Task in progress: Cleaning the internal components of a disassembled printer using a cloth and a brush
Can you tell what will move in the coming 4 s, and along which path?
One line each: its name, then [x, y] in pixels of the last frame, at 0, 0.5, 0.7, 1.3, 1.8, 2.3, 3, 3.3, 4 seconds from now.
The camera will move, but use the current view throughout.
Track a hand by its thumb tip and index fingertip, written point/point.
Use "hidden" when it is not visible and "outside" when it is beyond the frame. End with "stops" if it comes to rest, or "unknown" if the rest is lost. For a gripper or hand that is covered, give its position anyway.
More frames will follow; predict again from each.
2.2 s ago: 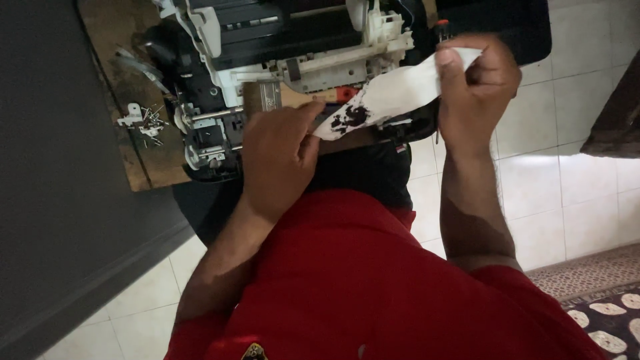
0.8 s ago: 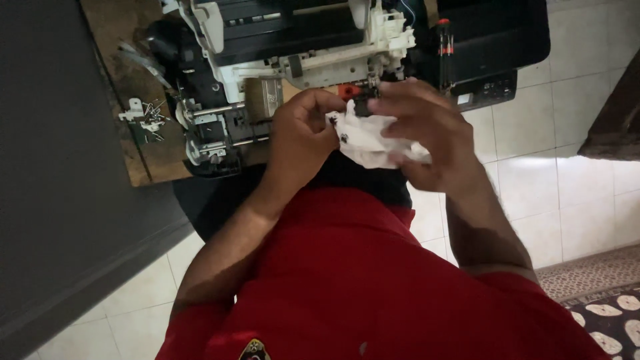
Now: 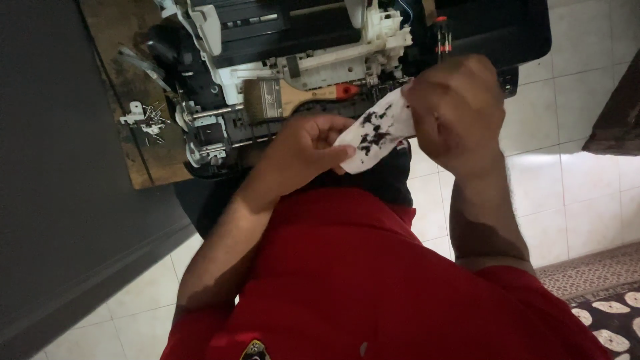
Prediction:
white ink-stained cloth: [378, 130] [366, 114] [378, 126] [386, 131] [381, 139] [389, 119] [388, 108] [379, 109] [364, 111]
left hand: [354, 150]/[362, 132] [353, 131]/[347, 114] [351, 129]/[344, 121] [331, 119]/[325, 89] [344, 126]/[341, 87] [386, 153]/[355, 91] [354, 121]/[357, 117] [365, 134]/[359, 92] [372, 138]/[360, 100]
right hand: [426, 83]/[408, 96] [352, 170]/[345, 166] [385, 161]/[395, 143] [404, 119]/[408, 113] [424, 117]/[427, 118] [429, 110]/[421, 110] [390, 136]/[431, 65] [391, 116]/[413, 93] [393, 153]/[373, 132]

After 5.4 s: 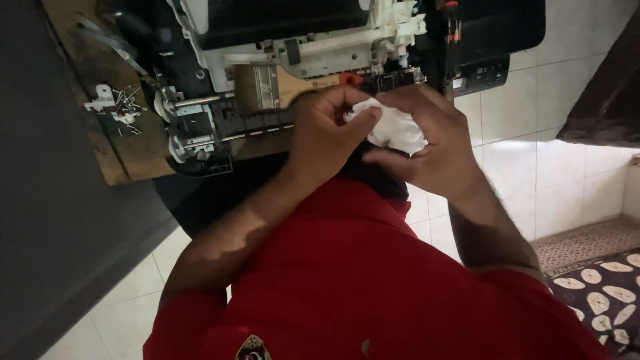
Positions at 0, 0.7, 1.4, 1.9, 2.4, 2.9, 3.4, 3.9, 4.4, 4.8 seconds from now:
white ink-stained cloth: [390, 126] [424, 67] [385, 79] [393, 83] [387, 76] [387, 78] [384, 77] [396, 66] [409, 60] [394, 72]
left hand: [372, 110]/[375, 109] [309, 97]/[312, 80] [309, 93]/[314, 82] [307, 91]/[314, 80] [308, 94]/[314, 81] stops
right hand: [366, 143]/[380, 99] [428, 69]/[418, 53] [391, 86]/[380, 78] [387, 83]/[383, 81] [402, 82]/[388, 81] [409, 94]/[388, 86] [399, 94]/[384, 86] [413, 76]/[396, 70] [422, 70]/[411, 68] [411, 87]/[394, 76]

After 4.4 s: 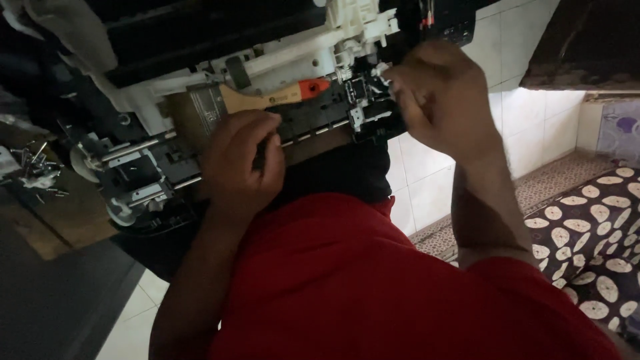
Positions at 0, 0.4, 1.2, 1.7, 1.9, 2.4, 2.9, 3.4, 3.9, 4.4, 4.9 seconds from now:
white ink-stained cloth: [382, 74] [365, 84] [382, 67] [372, 79] [371, 83] [374, 64] [374, 74] [369, 81] [384, 81] [427, 76] [399, 83]
right hand: [399, 86]/[386, 82] [386, 99]/[365, 87] [401, 81]/[381, 69] [387, 94]/[375, 87] [395, 93]/[372, 86] [396, 74]/[380, 57] [391, 83]/[383, 84] [384, 83]/[384, 93] [403, 88]/[384, 88] [424, 63]/[419, 62] [396, 68]/[392, 63]

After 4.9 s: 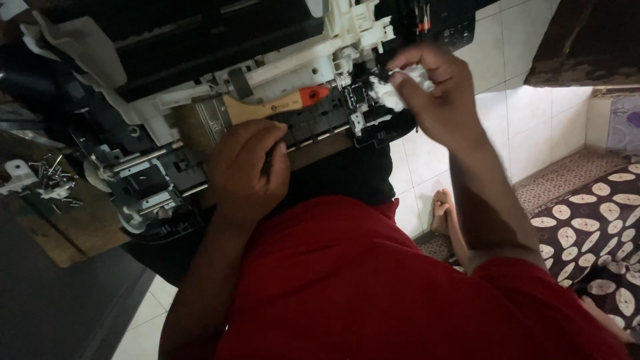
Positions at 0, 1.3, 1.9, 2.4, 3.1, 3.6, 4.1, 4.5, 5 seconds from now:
white ink-stained cloth: [398, 87] [381, 93] [415, 80] [426, 77] [394, 97] [391, 101] [387, 97] [433, 86] [409, 140]
left hand: [277, 140]/[282, 129] [275, 140]/[284, 130] [277, 142]/[285, 128] [278, 141]/[286, 128] [281, 141]/[289, 131] [280, 141]/[289, 133] [282, 141]/[288, 131] [284, 141]/[289, 128] [295, 137]/[301, 128]
right hand: [395, 72]/[390, 68] [382, 99]/[373, 92] [402, 80]/[401, 70] [414, 78]/[423, 44] [374, 110]/[390, 83] [368, 114]/[387, 86] [368, 115]/[386, 85] [408, 87]/[425, 74] [403, 146]/[378, 107]

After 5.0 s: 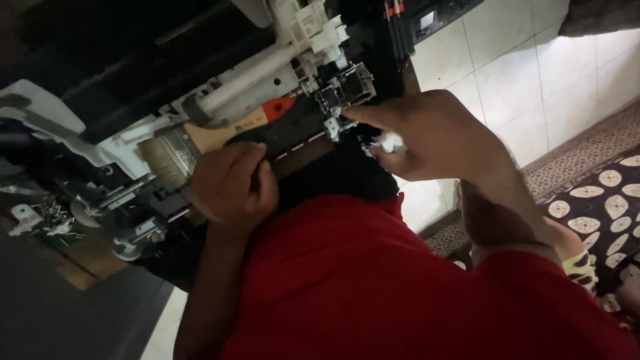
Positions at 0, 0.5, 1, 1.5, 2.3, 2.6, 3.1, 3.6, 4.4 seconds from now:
white ink-stained cloth: [386, 143] [377, 140] [430, 111] [420, 82] [425, 79] [411, 106] [438, 72] [403, 66] hidden
left hand: [260, 157]/[265, 148] [264, 158]/[267, 147] [265, 160]/[266, 149] [259, 159]/[265, 153] [250, 159]/[263, 155] [251, 167]/[259, 155] [205, 225]/[194, 211] [211, 218]/[168, 199] [224, 193]/[201, 175]
right hand: [380, 150]/[348, 112] [380, 149]/[340, 111] [405, 127]/[398, 70] [405, 80]/[413, 66] [420, 82]/[421, 69] [408, 99]/[419, 92] [442, 68]/[455, 57] [408, 58]/[403, 54] [376, 76]/[346, 69]

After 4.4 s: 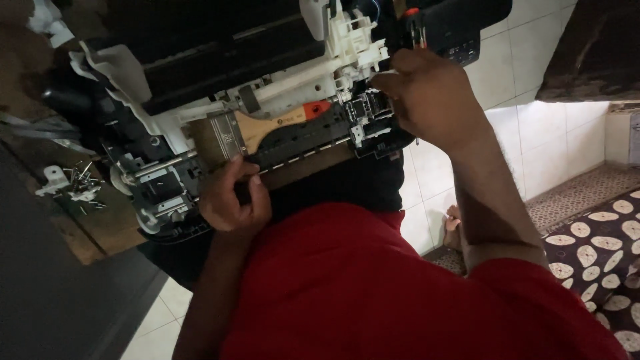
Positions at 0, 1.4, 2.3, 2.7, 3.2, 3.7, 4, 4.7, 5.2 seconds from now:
white ink-stained cloth: hidden hidden [427, 120] [336, 165] [295, 178] [293, 180] [286, 180] [286, 163] [318, 165]
left hand: [254, 177]/[238, 156] [252, 174]/[243, 152] [248, 178]/[233, 152] [341, 217]/[303, 158] [269, 195]/[249, 166] [263, 195]/[256, 184] [265, 197]/[257, 184] [225, 197]/[202, 195] [290, 246]/[278, 162]
right hand: [400, 92]/[376, 83] [394, 93]/[365, 79] [424, 126]/[424, 97] [342, 159]/[350, 131] [337, 162]/[355, 172] [341, 186]/[349, 159] [334, 177]/[342, 170] [353, 159]/[358, 150] [375, 150]/[384, 135]

